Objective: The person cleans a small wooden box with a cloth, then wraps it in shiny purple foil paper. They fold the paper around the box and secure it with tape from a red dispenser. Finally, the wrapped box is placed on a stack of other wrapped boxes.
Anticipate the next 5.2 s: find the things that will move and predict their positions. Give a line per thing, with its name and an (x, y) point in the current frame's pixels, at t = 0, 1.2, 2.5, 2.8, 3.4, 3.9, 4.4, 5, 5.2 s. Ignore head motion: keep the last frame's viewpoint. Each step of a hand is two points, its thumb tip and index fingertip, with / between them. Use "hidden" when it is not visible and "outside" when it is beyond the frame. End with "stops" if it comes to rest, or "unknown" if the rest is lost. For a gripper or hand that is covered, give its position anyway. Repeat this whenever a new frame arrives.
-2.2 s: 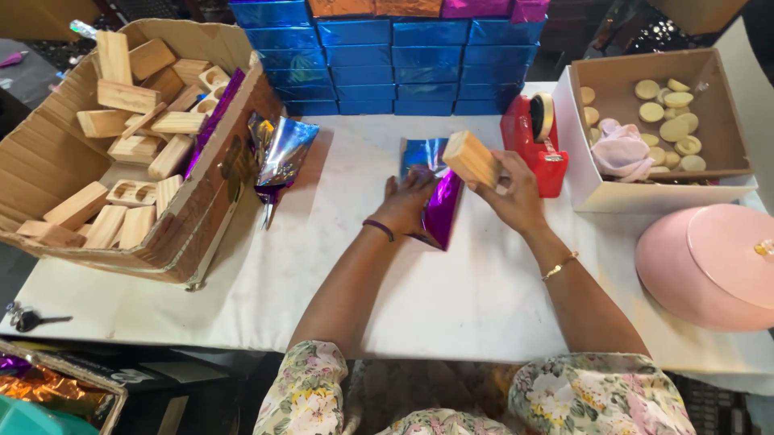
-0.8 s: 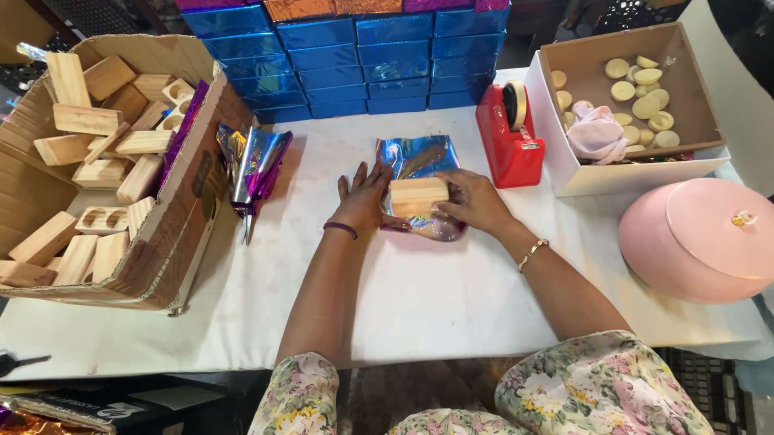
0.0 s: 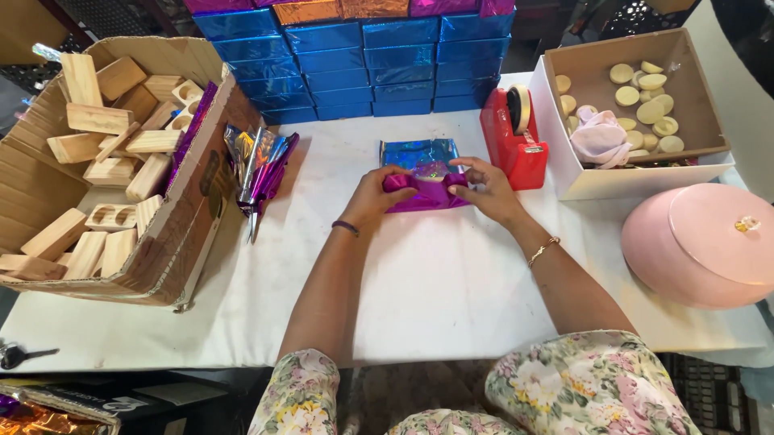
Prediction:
left hand: (414, 196)/(410, 178) (408, 180)/(408, 165) (397, 198)/(391, 161) (399, 185)/(389, 151) (416, 225)/(414, 190) (417, 227)/(414, 190) (422, 225)/(424, 193) (421, 226)/(419, 195) (420, 225)/(418, 193)
right hand: (451, 194)/(449, 163) (461, 176)/(480, 135) (424, 217)/(427, 190) (425, 218)/(425, 180) (433, 225)/(428, 183) (437, 224)/(435, 185) (437, 227)/(434, 191) (481, 160)/(484, 151) (524, 147)/(528, 140)

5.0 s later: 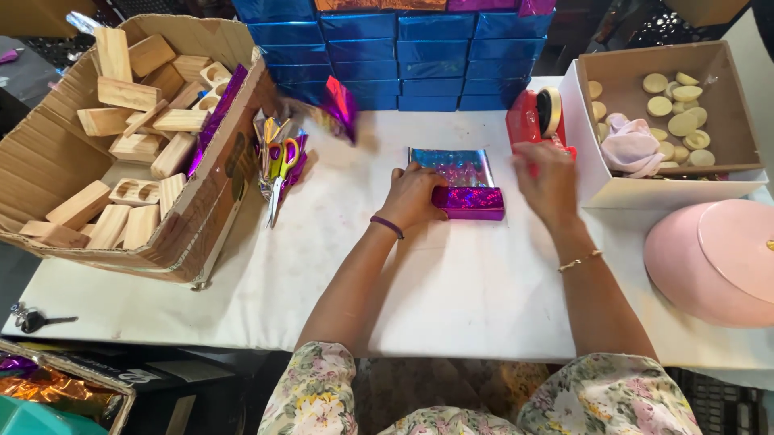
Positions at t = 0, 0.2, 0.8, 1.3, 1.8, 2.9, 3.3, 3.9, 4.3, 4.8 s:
spare purple foil sheet: (331, 109) (331, 109) (331, 109) (345, 118) (387, 140) (419, 138) (429, 139) (335, 130) (142, 124) (166, 164)
left hand: (444, 221)/(444, 190) (443, 221)/(443, 189) (443, 223)/(443, 190) (443, 222)/(442, 192) (442, 219)/(442, 190) (433, 178)/(422, 122) (414, 167)/(423, 147) (301, 107)/(308, 107) (171, 172)/(168, 167) (197, 180)/(177, 194)
right hand: (512, 159)/(516, 151) (556, 149)/(561, 142) (535, 141)/(546, 138) (419, 155)/(421, 138) (462, 132)/(466, 126) (453, 219)/(445, 163) (451, 218)/(441, 174) (449, 218)/(443, 175) stops

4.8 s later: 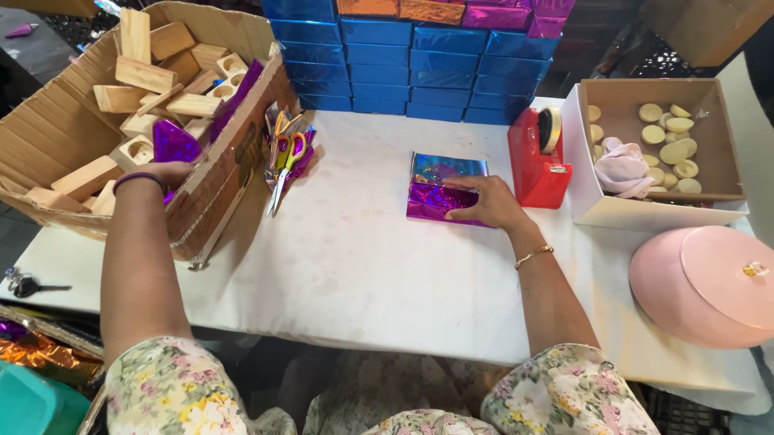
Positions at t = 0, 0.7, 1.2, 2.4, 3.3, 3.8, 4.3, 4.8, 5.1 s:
purple foil wrapping sheet: (445, 188) (450, 189) (455, 191) (452, 196) (454, 196) stops
spare purple foil sheet: (174, 145) (161, 177) stops
left hand: (203, 164)/(181, 177) (375, 188)/(369, 160) (441, 226)/(441, 193) (444, 194)/(436, 201) (449, 233)/(443, 203) (447, 233)/(442, 205) (448, 235)/(445, 203) (451, 235)/(443, 207) (449, 235)/(440, 208)
right hand: (448, 220)/(446, 183) (452, 220)/(451, 183) (460, 227)/(452, 186) (464, 233)/(461, 199) (466, 209)/(462, 191) (468, 235)/(467, 202) (467, 234)/(467, 203) (570, 153)/(573, 153) (567, 162)/(576, 161)

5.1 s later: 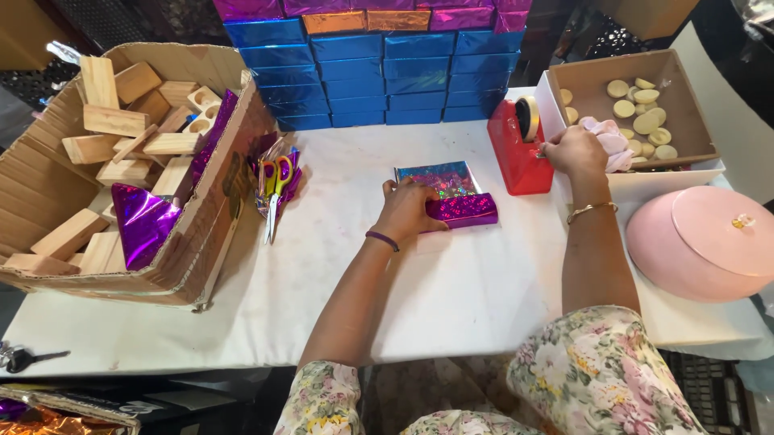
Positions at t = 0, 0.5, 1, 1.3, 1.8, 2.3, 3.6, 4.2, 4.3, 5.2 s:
piece of clear tape: hidden (542, 138) (543, 154) (547, 168) (522, 167) (504, 163) (484, 180) (482, 183) (482, 179) (471, 193)
left hand: (446, 231)/(433, 207) (445, 232)/(432, 207) (445, 231)/(434, 205) (446, 230)/(434, 200) (444, 229)/(435, 199) (444, 231)/(437, 199) (450, 225)/(456, 204) stops
right hand: (545, 145)/(553, 142) (548, 140)/(554, 141) (550, 153)/(550, 156) (547, 159)/(549, 162) (522, 176)/(523, 166) (498, 172)/(502, 152) (483, 182)/(483, 178) (482, 186)/(479, 182) (482, 181)/(482, 180) (470, 194)/(470, 191)

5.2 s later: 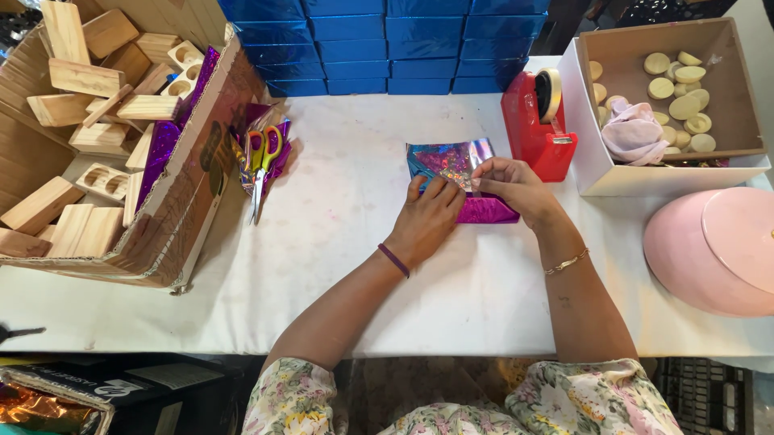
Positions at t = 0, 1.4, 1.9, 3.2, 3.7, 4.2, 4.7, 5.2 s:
purple foil wrapping sheet: (461, 182) (461, 183) (464, 188) (469, 210) (467, 201) (472, 188) (466, 186) (456, 177)
left hand: (451, 215)/(459, 193) (456, 221)/(459, 187) (459, 227)/(450, 182) (447, 230)/(453, 186) (442, 216)/(449, 197) (434, 196)/(437, 192) (434, 193)/(440, 189) (424, 190)/(430, 184)
right hand: (474, 183)/(474, 179) (473, 189)/(469, 188) (493, 172)/(498, 153) (505, 202)/(503, 193) (485, 222)/(471, 166) (490, 196)/(487, 165) (519, 179)/(516, 150) (485, 188)/(481, 166)

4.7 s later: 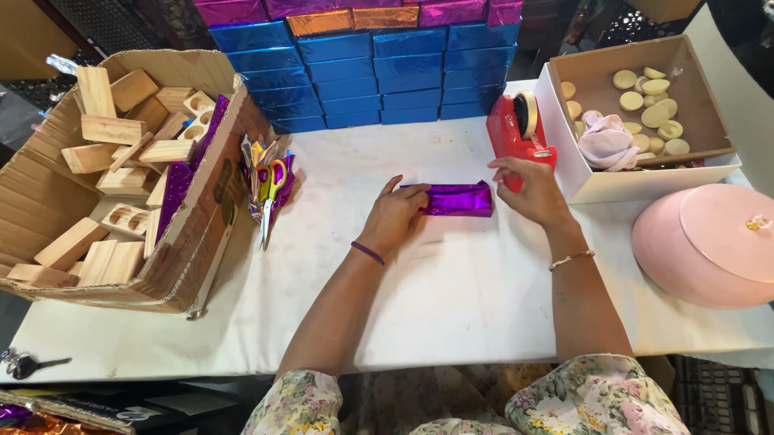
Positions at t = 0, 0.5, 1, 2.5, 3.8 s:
purple foil wrapping sheet: (450, 201) (440, 193) (443, 194) (433, 196) (435, 208)
right hand: (497, 190)/(491, 164) (468, 201)/(463, 182) (464, 204)/(466, 156) (450, 209)/(444, 189) (452, 203)/(454, 196)

